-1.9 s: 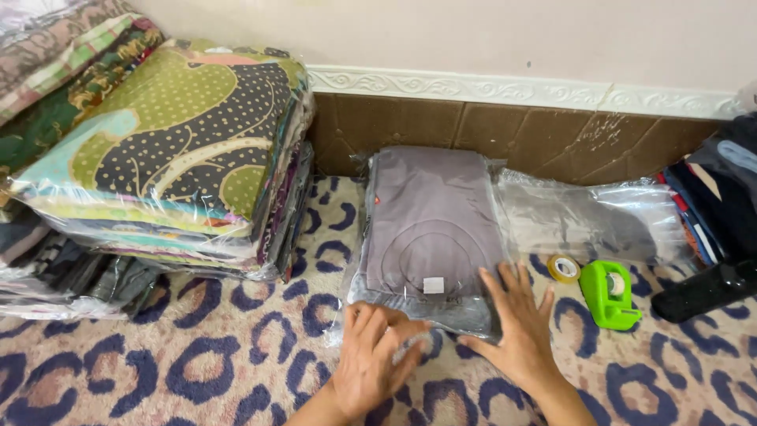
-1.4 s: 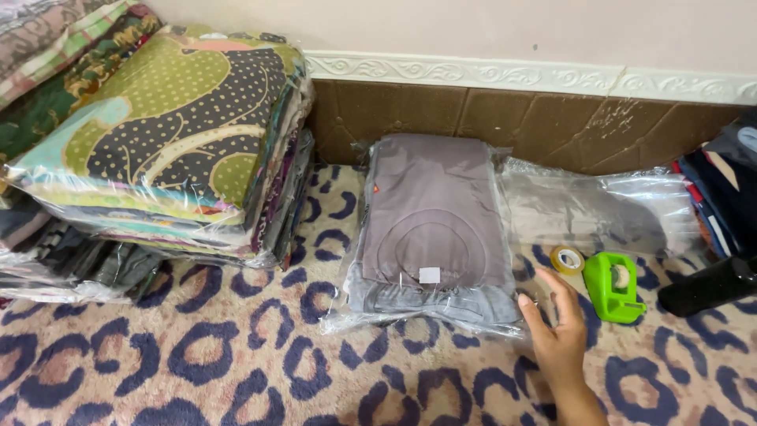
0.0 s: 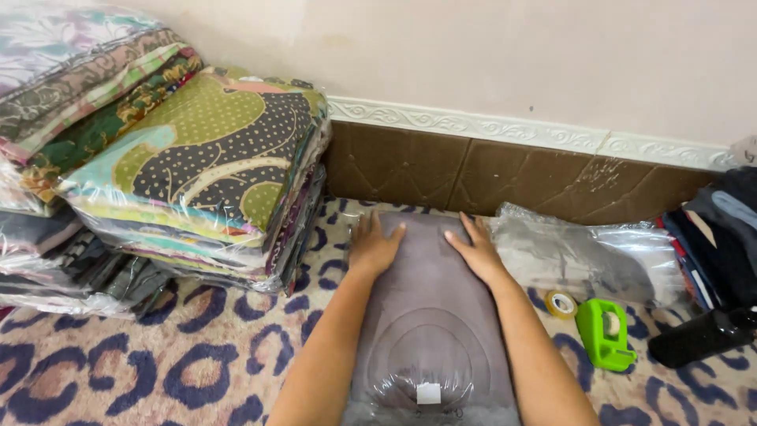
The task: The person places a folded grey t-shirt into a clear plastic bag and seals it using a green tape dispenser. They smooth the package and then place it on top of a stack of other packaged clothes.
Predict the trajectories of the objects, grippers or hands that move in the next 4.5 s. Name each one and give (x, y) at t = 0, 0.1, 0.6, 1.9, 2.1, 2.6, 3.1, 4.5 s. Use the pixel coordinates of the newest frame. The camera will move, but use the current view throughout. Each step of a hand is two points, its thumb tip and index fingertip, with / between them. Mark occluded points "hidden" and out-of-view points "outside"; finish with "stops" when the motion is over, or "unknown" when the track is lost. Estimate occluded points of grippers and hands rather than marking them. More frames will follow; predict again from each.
folded grey clothes in a clear plastic bag: (428, 319) (429, 326) (428, 323) (430, 263) stops
left hand: (406, 226)/(375, 213) (398, 231)/(367, 220) (364, 250)/(361, 235) (306, 356)/(308, 309) (342, 377)/(345, 366) (347, 343)/(344, 344) (482, 365)/(486, 357) (477, 373)/(479, 369)
right hand: (444, 235)/(458, 215) (449, 240)/(463, 217) (484, 257)/(486, 241) (557, 379)/(564, 338) (543, 385)/(559, 363) (502, 374)/(502, 377) (511, 376)/(520, 388) (495, 376)/(512, 379)

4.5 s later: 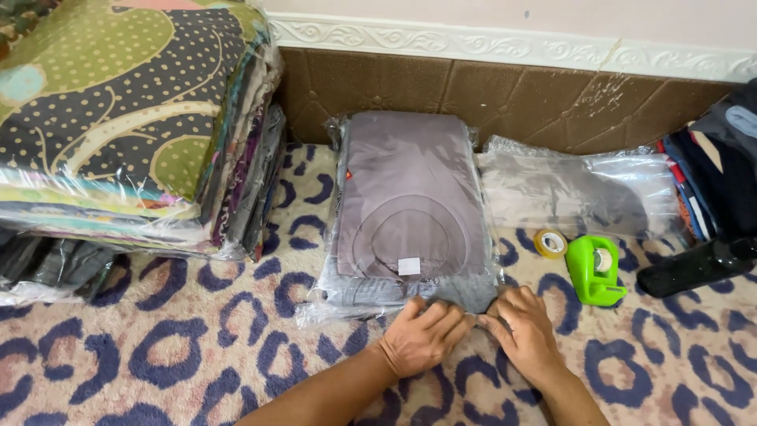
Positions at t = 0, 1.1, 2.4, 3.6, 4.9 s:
left hand: (461, 322)/(464, 317) (462, 314)/(473, 311) (471, 310)/(454, 313) (472, 324)/(469, 341) (493, 324)/(499, 324)
right hand: (481, 318)/(498, 318) (491, 319)/(507, 326) (520, 322)/(537, 313) (502, 322)/(505, 325) (502, 330)/(501, 329)

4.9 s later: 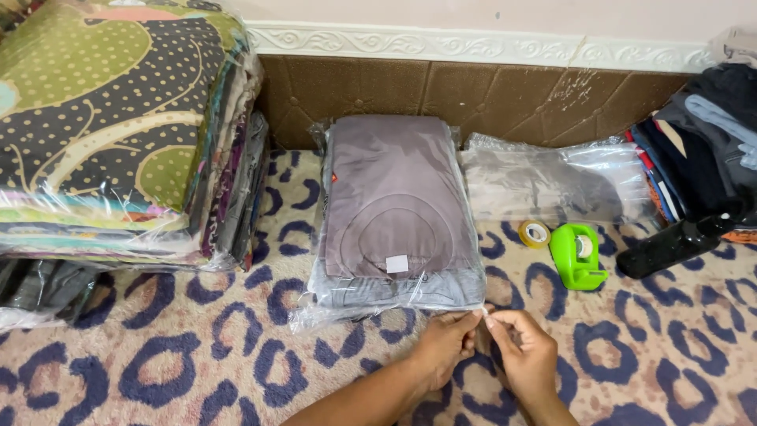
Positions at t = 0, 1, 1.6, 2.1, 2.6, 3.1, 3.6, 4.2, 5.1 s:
left hand: (482, 316)/(488, 315) (474, 324)/(474, 333) (458, 310)/(446, 316) (438, 315)/(441, 317) (421, 324)/(427, 320) (434, 315)/(430, 320) (431, 310)/(429, 320) (415, 311)/(424, 324) (431, 312)/(425, 323)
right hand: (491, 321)/(489, 320) (470, 344)/(473, 348) (464, 322)/(456, 326) (454, 326)/(448, 322) (452, 320)/(449, 318) (450, 317)/(452, 318) (452, 318)/(454, 316) (596, 273)/(597, 264) (588, 267)/(588, 266)

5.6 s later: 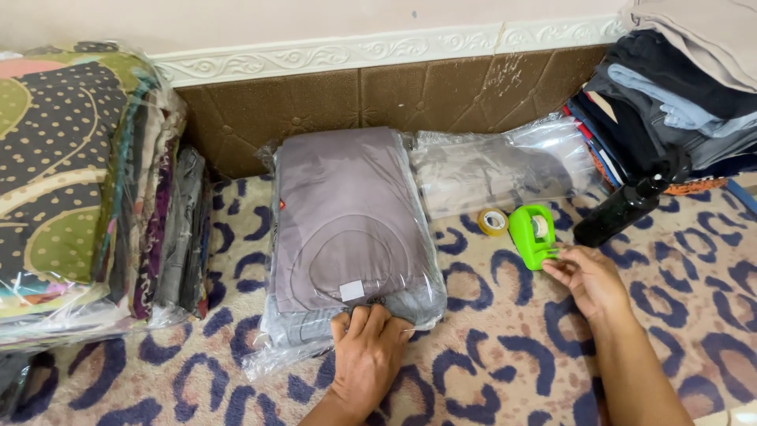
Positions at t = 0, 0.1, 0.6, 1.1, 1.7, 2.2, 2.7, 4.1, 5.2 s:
right hand: (560, 252)/(561, 254) (560, 254)/(562, 259) (557, 259)/(560, 262) (558, 261)/(564, 265) (446, 348)/(443, 340) (428, 343)/(426, 336) (428, 339)/(425, 326) (440, 352)/(430, 339) (447, 353)/(445, 344)

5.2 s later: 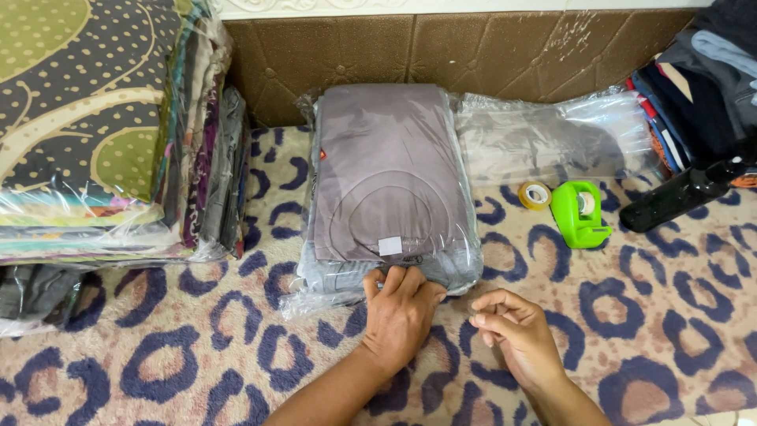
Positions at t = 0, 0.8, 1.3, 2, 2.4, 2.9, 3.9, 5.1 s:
left hand: (439, 283)/(434, 297) (436, 285)/(435, 296) (437, 287)/(437, 295) (444, 288)/(435, 297) (427, 287)/(436, 297) (439, 289)/(440, 293) (424, 296)/(432, 296) (425, 294)/(428, 298)
right hand: (475, 318)/(474, 310) (457, 310)/(453, 300) (455, 309)/(453, 294) (456, 304)/(458, 286) (461, 302)/(463, 284) (462, 294)/(457, 294) (451, 305)/(454, 289) (449, 299)/(448, 293)

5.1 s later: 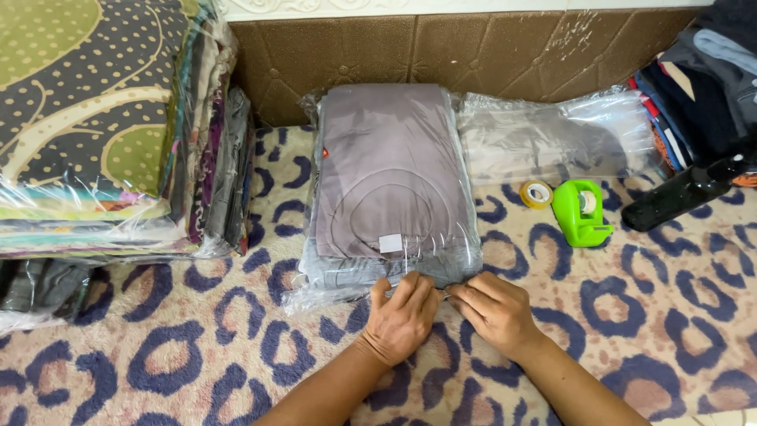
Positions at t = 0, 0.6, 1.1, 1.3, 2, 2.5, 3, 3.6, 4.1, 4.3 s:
folded grey clothes in a clear plastic bag: (392, 188) (391, 188) (390, 188) (389, 188) (392, 188) (395, 186) (393, 188) (385, 246) (393, 245) (392, 245)
left hand: (426, 289)/(429, 293) (424, 281)/(430, 288) (431, 290)/(416, 270) (389, 301)/(365, 282) (332, 293)/(311, 314) (343, 294)/(314, 320) (343, 309)/(353, 290) (297, 353)/(291, 353) (356, 154)/(319, 135) (343, 163)/(307, 141)
right hand: (451, 294)/(450, 288) (453, 289)/(454, 290) (449, 292)/(456, 283) (457, 298)/(461, 287) (433, 286)/(415, 231) (365, 297)/(369, 295) (375, 298)/(362, 305) (398, 328)/(378, 294) (393, 148)/(407, 118) (396, 147)/(412, 114)

